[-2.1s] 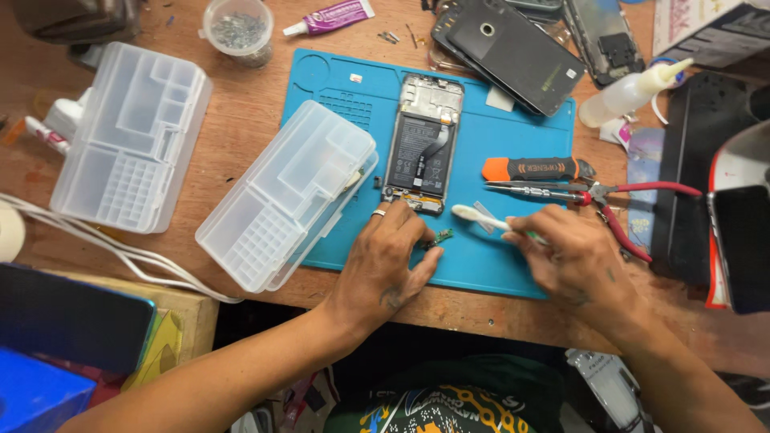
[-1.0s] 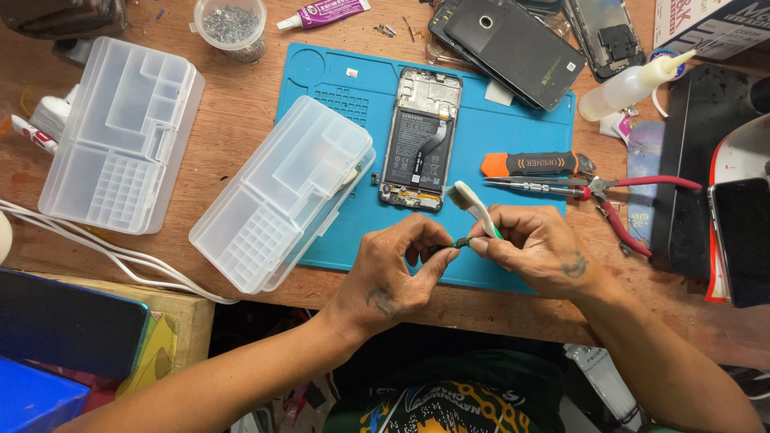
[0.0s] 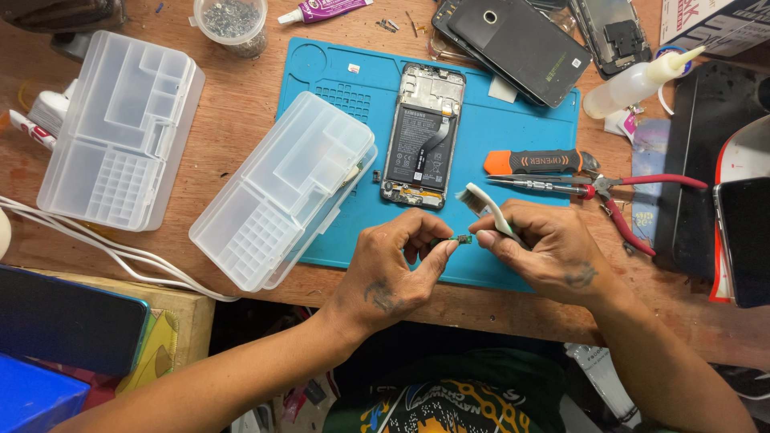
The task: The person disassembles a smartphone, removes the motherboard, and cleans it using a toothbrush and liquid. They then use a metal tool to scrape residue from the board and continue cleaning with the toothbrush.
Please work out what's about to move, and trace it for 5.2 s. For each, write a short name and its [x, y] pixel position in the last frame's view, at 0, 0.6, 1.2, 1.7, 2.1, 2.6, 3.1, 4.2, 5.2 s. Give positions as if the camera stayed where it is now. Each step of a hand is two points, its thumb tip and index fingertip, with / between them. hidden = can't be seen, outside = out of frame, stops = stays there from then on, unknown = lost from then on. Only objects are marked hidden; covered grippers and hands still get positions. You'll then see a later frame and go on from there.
white and green toothbrush: [499, 219] [509, 209] [515, 208] [518, 198] [517, 197] [514, 198] [519, 207] [511, 257] [464, 228]
small green circuit board: [461, 239] [467, 239] [464, 242] [469, 241] [467, 244] [468, 241] [472, 238] [444, 248] [441, 249]
left hand: [455, 248]/[451, 242] [463, 263]/[463, 230] [464, 262]/[462, 231] [467, 265]/[460, 237] [465, 264]/[458, 240] [447, 246]/[447, 239] [469, 259]/[461, 226] [450, 259]/[437, 249] [397, 208]/[404, 192]
right hand: [486, 239]/[476, 235] [493, 228]/[489, 241] [488, 241]/[488, 242] [502, 237]/[491, 243] [500, 239]/[492, 248] [493, 236]/[481, 235] [527, 228]/[516, 196] [518, 278]/[507, 256] [500, 232]/[482, 219]

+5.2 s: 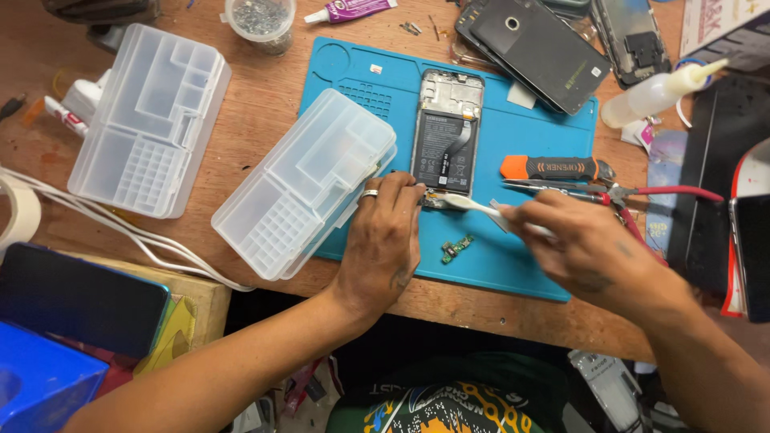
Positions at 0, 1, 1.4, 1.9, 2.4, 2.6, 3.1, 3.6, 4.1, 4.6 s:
white and green toothbrush: [500, 215] [595, 243] [613, 240] stops
metal tweezers: [553, 183] [553, 183] [544, 183] [541, 183] [575, 174] [537, 224] [535, 207] [539, 218] [532, 222] [532, 219]
slim silver precision screwdriver: [558, 191] [558, 191] [558, 191] [547, 204] [568, 187] stops
left hand: [414, 206]/[422, 190] [418, 210]/[423, 185] [431, 214]/[424, 186] [431, 208]/[427, 185] [431, 206]/[429, 187] [431, 205]/[431, 187] [427, 207]/[431, 180] [424, 208]/[431, 177] [423, 208]/[431, 189] [423, 209]/[432, 190]
right hand: [514, 234]/[497, 220] [605, 251]/[597, 238] [554, 187]/[560, 174] [546, 193]/[551, 180] [569, 193]/[574, 179] [557, 234]/[526, 202] [509, 211]/[494, 182] [482, 216]/[501, 212] [476, 216]/[495, 214] [478, 213]/[495, 213]

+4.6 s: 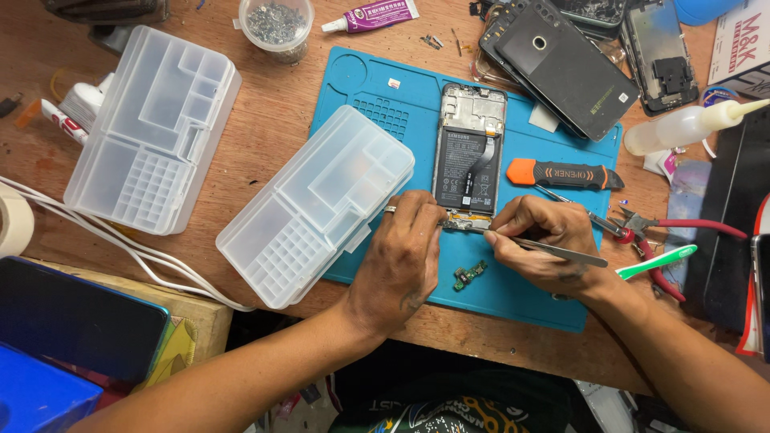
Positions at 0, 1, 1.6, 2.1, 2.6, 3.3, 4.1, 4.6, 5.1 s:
metal tweezers: [547, 248] [535, 228] [542, 215] [543, 210] [539, 211] [539, 200] [542, 203] [534, 214] [534, 219]
left hand: [435, 235]/[446, 217] [437, 231]/[443, 221] [438, 234]/[440, 228] [440, 234]/[441, 230] [426, 247]/[430, 239] [421, 248]/[425, 239] [422, 249]/[425, 241] [434, 241]/[434, 237] [435, 239]/[435, 233]
right hand: [490, 238]/[508, 238] [491, 235]/[483, 220] [490, 234]/[497, 225] [492, 228]/[498, 219] [487, 228]/[490, 218] [487, 221]/[493, 214] [487, 219]/[494, 213] [485, 228]/[489, 219] [487, 229]/[490, 222]

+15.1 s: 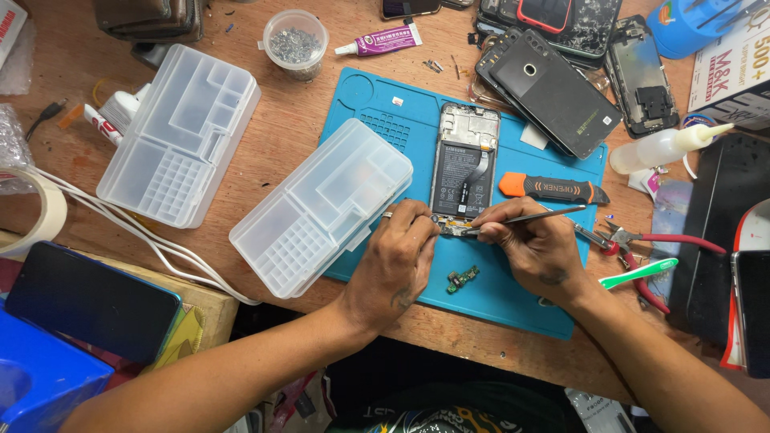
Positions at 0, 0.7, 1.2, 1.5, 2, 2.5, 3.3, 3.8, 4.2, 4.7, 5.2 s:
white and green toothbrush: [611, 281] [611, 281] [611, 281] [611, 281] [611, 281] [611, 281] [611, 281] [611, 281] [611, 281] [621, 300] [560, 278]
metal tweezers: [529, 218] [534, 211] [537, 209] [539, 210] [535, 211] [535, 214] [530, 220] [574, 215] [590, 256] [575, 248] [575, 248]
right hand: [488, 227]/[487, 223] [489, 223]/[488, 220] [492, 221]/[489, 218] [493, 221]/[492, 220] [491, 224]/[488, 221] [489, 225]/[486, 220] [487, 228]/[484, 223] [530, 236]/[535, 220] [564, 267]/[563, 244] [599, 306]/[594, 275] [557, 278]/[535, 246]

